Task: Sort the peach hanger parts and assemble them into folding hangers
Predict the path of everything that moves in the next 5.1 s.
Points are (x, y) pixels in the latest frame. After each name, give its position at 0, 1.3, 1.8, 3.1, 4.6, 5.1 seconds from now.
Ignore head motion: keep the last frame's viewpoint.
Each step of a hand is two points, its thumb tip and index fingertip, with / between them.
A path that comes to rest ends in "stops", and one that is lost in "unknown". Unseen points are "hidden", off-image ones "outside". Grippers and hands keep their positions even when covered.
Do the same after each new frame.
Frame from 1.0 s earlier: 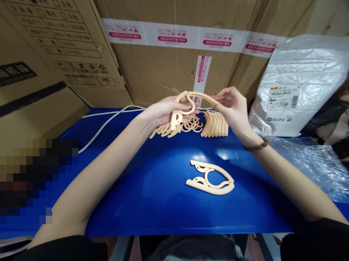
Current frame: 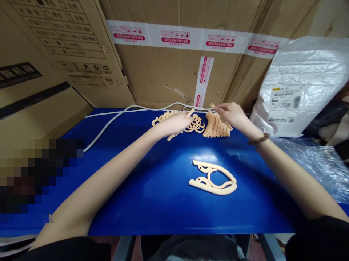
peach folding hanger: (184, 121) (187, 125) (191, 124) (230, 115) hidden hidden
left hand: (192, 119)/(191, 122) (202, 114)/(199, 123) (205, 111)/(195, 118) (196, 116)/(191, 119) (164, 116)/(159, 119) (201, 165)/(202, 153)
right hand: (213, 109)/(213, 113) (209, 115)/(216, 111) (206, 112)/(212, 111) (224, 87)/(220, 90) (224, 126)/(220, 125) (223, 130)/(217, 128)

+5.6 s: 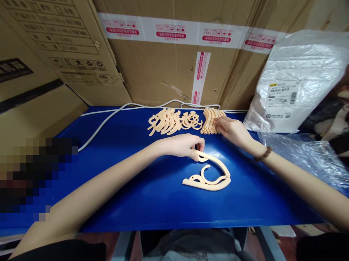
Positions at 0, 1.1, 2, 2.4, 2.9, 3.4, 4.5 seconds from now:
peach folding hanger: (210, 173) (235, 140) (190, 103) (190, 113) (193, 110) (191, 117) (228, 124)
left hand: (199, 159)/(200, 155) (183, 102)/(181, 108) (194, 110)/(200, 103) (192, 120)/(192, 120) (199, 106)/(196, 119) (201, 112)/(203, 114) (202, 112)/(194, 119)
right hand: (218, 126)/(213, 125) (207, 116)/(208, 120) (212, 104)/(211, 99) (206, 111)/(205, 118) (221, 111)/(221, 113) (219, 108)/(220, 110) (210, 104)/(207, 111)

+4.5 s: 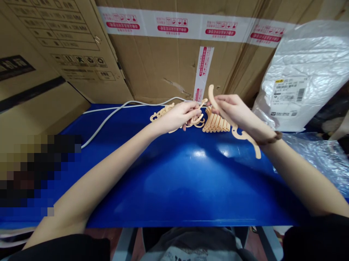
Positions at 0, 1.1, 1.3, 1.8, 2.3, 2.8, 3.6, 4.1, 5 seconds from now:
peach folding hanger: (232, 122) (203, 109) (207, 109) hidden hidden hidden hidden hidden hidden
left hand: (205, 110)/(197, 117) (202, 103)/(205, 114) (204, 106)/(203, 112) (174, 106)/(169, 108) (184, 114)/(182, 113) (188, 147)/(189, 147) (189, 157)/(193, 145) unknown
right hand: (214, 102)/(210, 109) (211, 110)/(209, 112) (211, 108)/(208, 116) (231, 111)/(230, 110) (230, 122)/(223, 120) (234, 120)/(230, 116) (221, 126)/(215, 124) (204, 159)/(196, 142) (200, 158)/(196, 142)

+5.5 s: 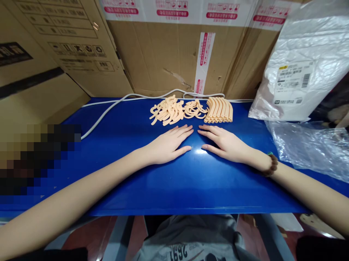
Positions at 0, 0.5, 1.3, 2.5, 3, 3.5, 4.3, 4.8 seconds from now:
peach hanger hook: hidden hidden hidden (201, 112) (202, 110) (203, 132) (196, 127) (196, 128)
left hand: (192, 149)/(193, 131) (192, 148)/(193, 131) (192, 149)/(193, 131) (191, 145)/(194, 131) (191, 141)/(195, 130) (198, 143)/(199, 142) (194, 144)/(189, 145) (195, 143)/(190, 145)
right hand: (203, 147)/(197, 132) (202, 148)/(197, 132) (202, 148)/(197, 132) (202, 107)/(204, 108) (209, 110)/(209, 108) (209, 135)/(207, 134) (239, 109)/(235, 106) (231, 111)/(231, 109)

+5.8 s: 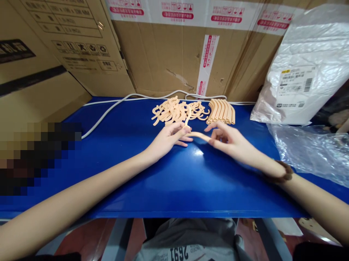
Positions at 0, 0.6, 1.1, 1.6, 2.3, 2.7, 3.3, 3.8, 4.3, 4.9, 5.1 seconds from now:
peach hanger hook: (188, 116) (197, 129) (206, 125) (207, 127) (210, 125) (210, 125) stops
peach curved hanger arm: (202, 136) (183, 159) (185, 136) (179, 141) (180, 143) (181, 141) (181, 141) (182, 138) stops
left hand: (193, 128)/(190, 133) (199, 143)/(193, 150) (191, 140)/(193, 119) (194, 142)/(197, 134) (193, 143)/(192, 144) (193, 143)/(193, 143) (194, 143)/(194, 142) (196, 145)/(197, 142) stops
right hand: (208, 141)/(206, 133) (202, 143)/(193, 134) (205, 135)/(209, 131) (205, 134)/(205, 131) (206, 131)/(208, 122) (207, 131)/(209, 123) (207, 133)/(207, 121) (206, 136)/(204, 122) (207, 137)/(203, 122) (205, 137)/(206, 122) (205, 136)/(207, 121)

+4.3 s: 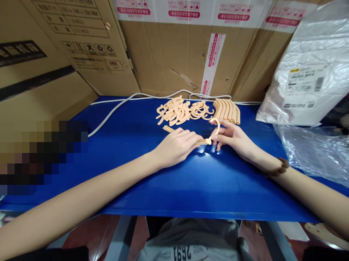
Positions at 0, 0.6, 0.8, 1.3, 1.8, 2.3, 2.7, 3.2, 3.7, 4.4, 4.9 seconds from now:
left hand: (200, 145)/(201, 142) (200, 145)/(202, 141) (200, 144)/(201, 140) (200, 145)/(201, 140) (202, 145)/(201, 142) (197, 141)/(200, 138) (200, 141)/(204, 137) (198, 138)/(201, 134) (198, 141)/(203, 136) (197, 144)/(202, 138) (197, 145)/(203, 138)
right hand: (212, 137)/(208, 122) (211, 137)/(212, 122) (210, 137)/(212, 121) (211, 135)/(213, 119) (212, 133)/(212, 118) (215, 131)/(218, 111) (213, 133)/(212, 117) (216, 131)/(219, 115) (212, 135)/(210, 122) (212, 138)/(208, 121) (212, 139)/(209, 121)

